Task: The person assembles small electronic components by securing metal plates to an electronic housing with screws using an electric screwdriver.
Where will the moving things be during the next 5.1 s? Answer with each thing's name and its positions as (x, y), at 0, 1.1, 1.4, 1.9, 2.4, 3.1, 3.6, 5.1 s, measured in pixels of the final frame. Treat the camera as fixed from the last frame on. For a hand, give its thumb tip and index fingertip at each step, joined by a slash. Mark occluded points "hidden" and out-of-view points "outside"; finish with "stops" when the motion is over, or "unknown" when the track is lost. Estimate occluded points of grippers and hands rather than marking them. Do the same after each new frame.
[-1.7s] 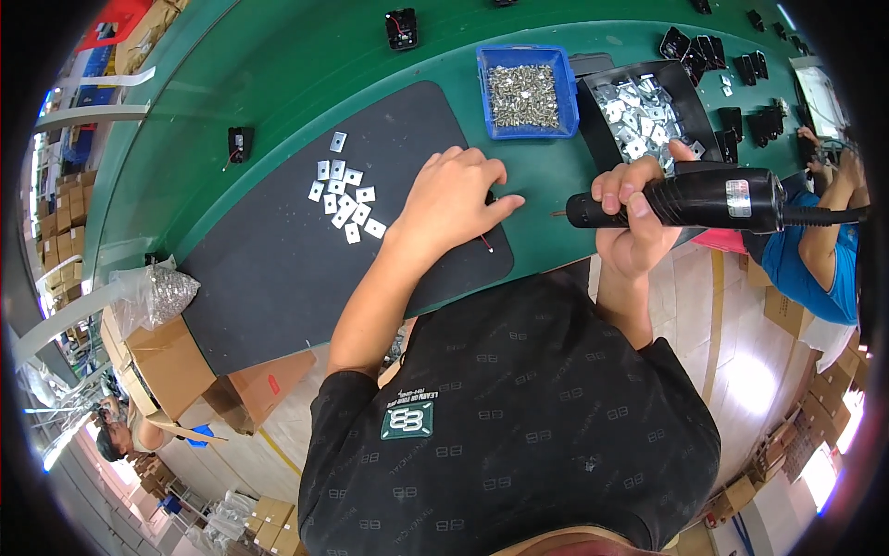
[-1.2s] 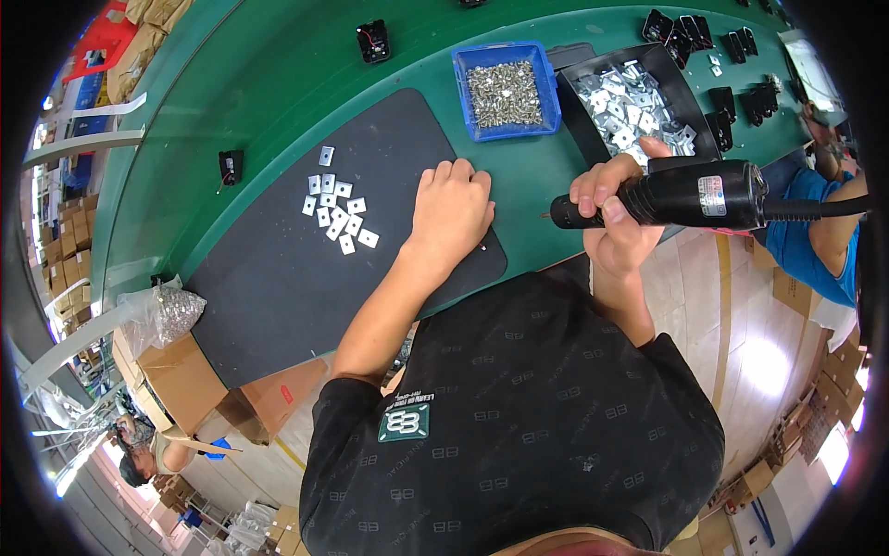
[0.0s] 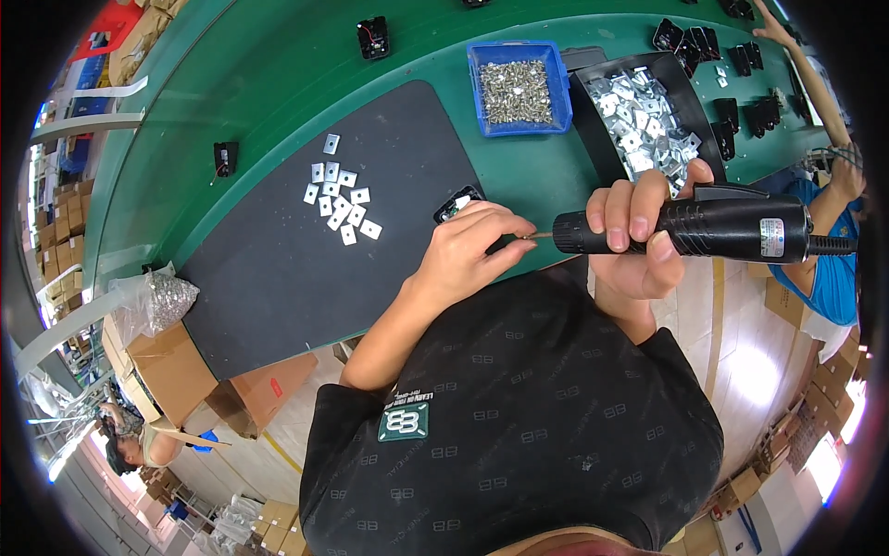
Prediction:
black electric screwdriver: (683, 228) (653, 224) (628, 207) (611, 189) (602, 178) (600, 177) (599, 177) (582, 185)
black electronic housing: (458, 206) (466, 209) (486, 209) (499, 211) (498, 211) (499, 211) hidden (494, 216)
small silver screw: (529, 236) (518, 225) (498, 222) hidden hidden hidden hidden hidden
left hand: (529, 246)/(527, 230) (483, 240)/(451, 179) (487, 234)/(475, 185) (501, 234)/(490, 195) stops
right hand: (666, 248)/(695, 147) (597, 238)/(645, 161) (561, 213)/(605, 138) (542, 188)/(585, 127) (530, 183)/(568, 127) (531, 185)/(568, 128) (532, 183)/(570, 126) (512, 208)/(542, 133)

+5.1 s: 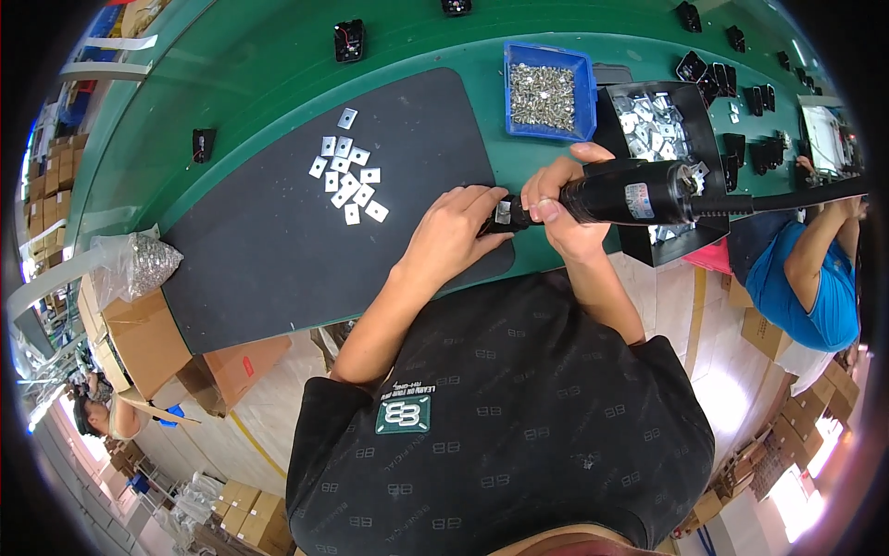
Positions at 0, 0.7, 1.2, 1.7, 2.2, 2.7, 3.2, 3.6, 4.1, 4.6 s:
black electric screwdriver: (608, 195) (623, 222) (663, 206) (623, 134) (608, 137) stops
black electronic housing: (503, 214) (506, 228) (277, 83) (234, 115) stops
black electronic housing: (349, 40) (349, 40) (349, 40) (329, 37) (321, 190) (323, 217) (358, 206) (391, 195) (408, 203) (414, 193)
small square metal plate: (376, 210) (376, 210) (376, 210) (376, 210) (376, 210) (384, 170) (406, 164) (425, 160) (441, 173) (444, 190)
left hand: (502, 236)/(503, 194) (509, 250)/(512, 207) (302, 94)/(275, 76) (348, 55)/(313, 38) (353, 195)/(307, 167) (367, 213)/(327, 192) (397, 203)/(371, 190) (425, 201)/(400, 179) (438, 202)/(415, 178) (441, 198)/(427, 180)
right hand: (533, 208)/(574, 139) (567, 248)/(604, 176) (599, 200)/(639, 148) (587, 161)/(630, 129) (413, 209)/(404, 196) (403, 175)/(393, 168) (418, 171)/(413, 164) (431, 173)/(431, 157) (438, 176)/(437, 166) (444, 194)/(443, 182)

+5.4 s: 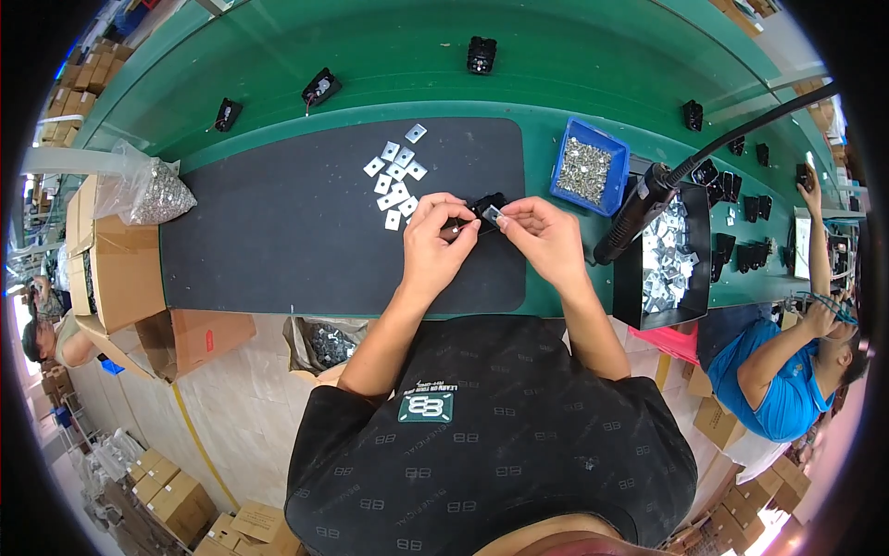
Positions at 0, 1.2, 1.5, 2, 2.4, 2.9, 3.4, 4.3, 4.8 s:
black electric screwdriver: (635, 215) (635, 215) (635, 215) (635, 215) (635, 215) (635, 215) (631, 202) (618, 222) (684, 292)
black electronic housing: (475, 217) (501, 217) (502, 221) (493, 217) (498, 224) (499, 245) (510, 244) stops
small square metal plate: (493, 215) (507, 220) (506, 226) (496, 229) (497, 228) (498, 247) (489, 240) stops
left hand: (473, 225)/(469, 214) (495, 240)/(489, 192) (490, 244)/(489, 193) (496, 244)/(487, 190) (494, 243)/(494, 201) (495, 249)/(490, 222) (509, 202)/(504, 180) (582, 179)/(578, 171) (539, 243)/(554, 231)
right hand: (503, 223)/(504, 211) (506, 222)/(529, 189) (506, 230)/(517, 193) (503, 233)/(513, 218) (502, 230)/(513, 209) (644, 247)/(680, 242) (594, 217)/(609, 201) (588, 230)/(618, 209) (658, 291)/(695, 233)

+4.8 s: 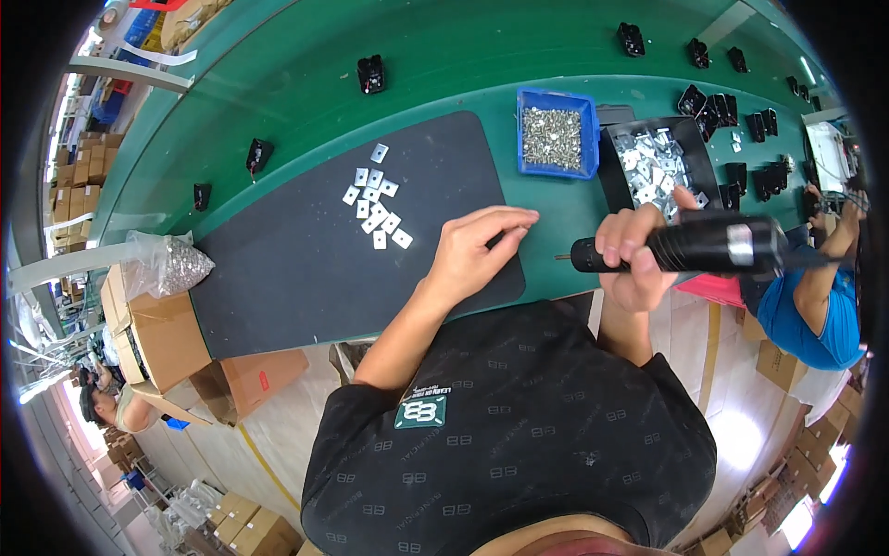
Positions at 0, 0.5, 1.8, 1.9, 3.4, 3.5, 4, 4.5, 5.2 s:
black electric screwdriver: (676, 247) (673, 271) (653, 261) (655, 264) (639, 237) (636, 236) (628, 232) (625, 232) (624, 226)
black electronic housing: (495, 239) (495, 239) (495, 239) (495, 239) (517, 261) (517, 260) (519, 265) (520, 266) (523, 278)
small square metal plate: (471, 239) (471, 239) (471, 239) (471, 239) (519, 260) (521, 259) (523, 264) (524, 264) (524, 277)
left hand: (519, 230)/(529, 213) (523, 261)/(534, 241) (516, 276)/(538, 239) (516, 277)/(537, 239) (515, 283)/(521, 234) (516, 283)/(522, 235) (519, 288)/(527, 238) (520, 288)/(529, 233) (523, 298)/(529, 240)
right hand: (639, 256)/(676, 175) (650, 286)/(694, 206) (618, 286)/(651, 194) (626, 294)/(662, 200) (587, 242)/(628, 176) (584, 239)/(625, 176) (571, 234)/(612, 175) (567, 239)/(608, 178) (568, 245)/(596, 195)

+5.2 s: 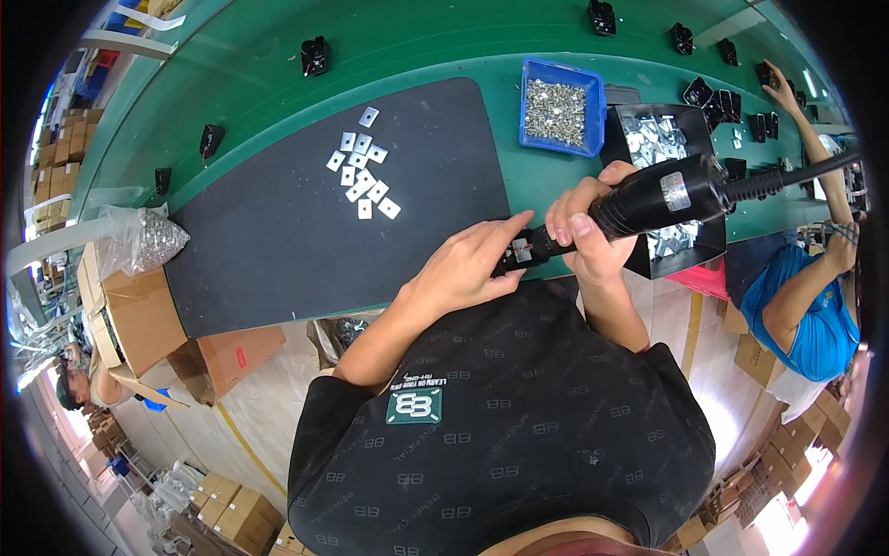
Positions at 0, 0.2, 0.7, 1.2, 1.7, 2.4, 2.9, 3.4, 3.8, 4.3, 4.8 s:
black electric screwdriver: (636, 203) (631, 203) (658, 232) (696, 229) (638, 169) (615, 140) stops
black electronic housing: (522, 252) (528, 263) (547, 289) (495, 223) (395, 44) (343, 50) stops
black electronic housing: (315, 56) (315, 56) (315, 56) (315, 56) (315, 56) (312, 132) (346, 207) (425, 199) (433, 201) (442, 199) (449, 201)
small square metal plate: (522, 250) (528, 262) (550, 291) (490, 223) (433, 146) (348, 49) stops
small square metal plate: (389, 208) (389, 208) (389, 208) (389, 208) (389, 208) (389, 208) (404, 198) (423, 193) (440, 188) (449, 195) (452, 197)
left hand: (516, 273)/(526, 212) (521, 282)/(532, 222) (531, 300)/(547, 247) (473, 229)/(481, 188) (411, 65)/(385, 38) (329, 145)/(304, 125) (366, 222)/(338, 198) (440, 217)/(425, 176) (445, 224)/(431, 184) stops
right hand: (575, 218)/(606, 168) (579, 227)/(599, 150) (617, 273)/(611, 166) (641, 241)/(679, 164) (596, 173)/(628, 149) (435, 218)/(431, 200) (415, 202)/(411, 192) (447, 194)/(444, 185) (456, 196)/(455, 187) (462, 200)/(465, 190) (513, 187)/(514, 172)

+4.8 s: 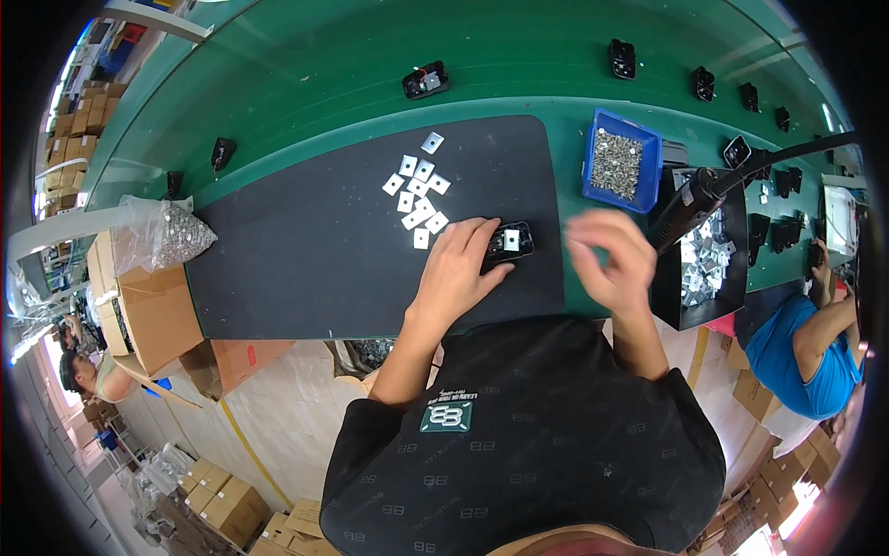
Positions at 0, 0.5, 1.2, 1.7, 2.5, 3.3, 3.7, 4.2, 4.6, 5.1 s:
black electric screwdriver: (683, 213) (655, 200) (692, 284) (735, 310) (739, 317) (734, 320) (735, 324) (733, 325) (729, 324) (727, 312)
small silver screw: hidden hidden hidden hidden (601, 277) (597, 282) (599, 286) (593, 289) (584, 294) (579, 304)
left hand: (504, 264)/(494, 221) (608, 181)/(600, 167) (608, 169)/(603, 163) (629, 200)/(627, 190) (586, 278)/(610, 262) (574, 280)/(602, 268) (574, 284)/(601, 273) (577, 289)/(597, 274) (575, 290)/(592, 275) (572, 304)/(593, 283)
right hand: (578, 243)/(583, 230) (627, 228)/(654, 186) (646, 267)/(680, 234) (703, 287)/(746, 257) (738, 345)/(780, 264) (728, 345)/(770, 284) (728, 353)/(774, 293) (727, 354)/(771, 295) (718, 355)/(764, 294) (699, 354)/(740, 299)

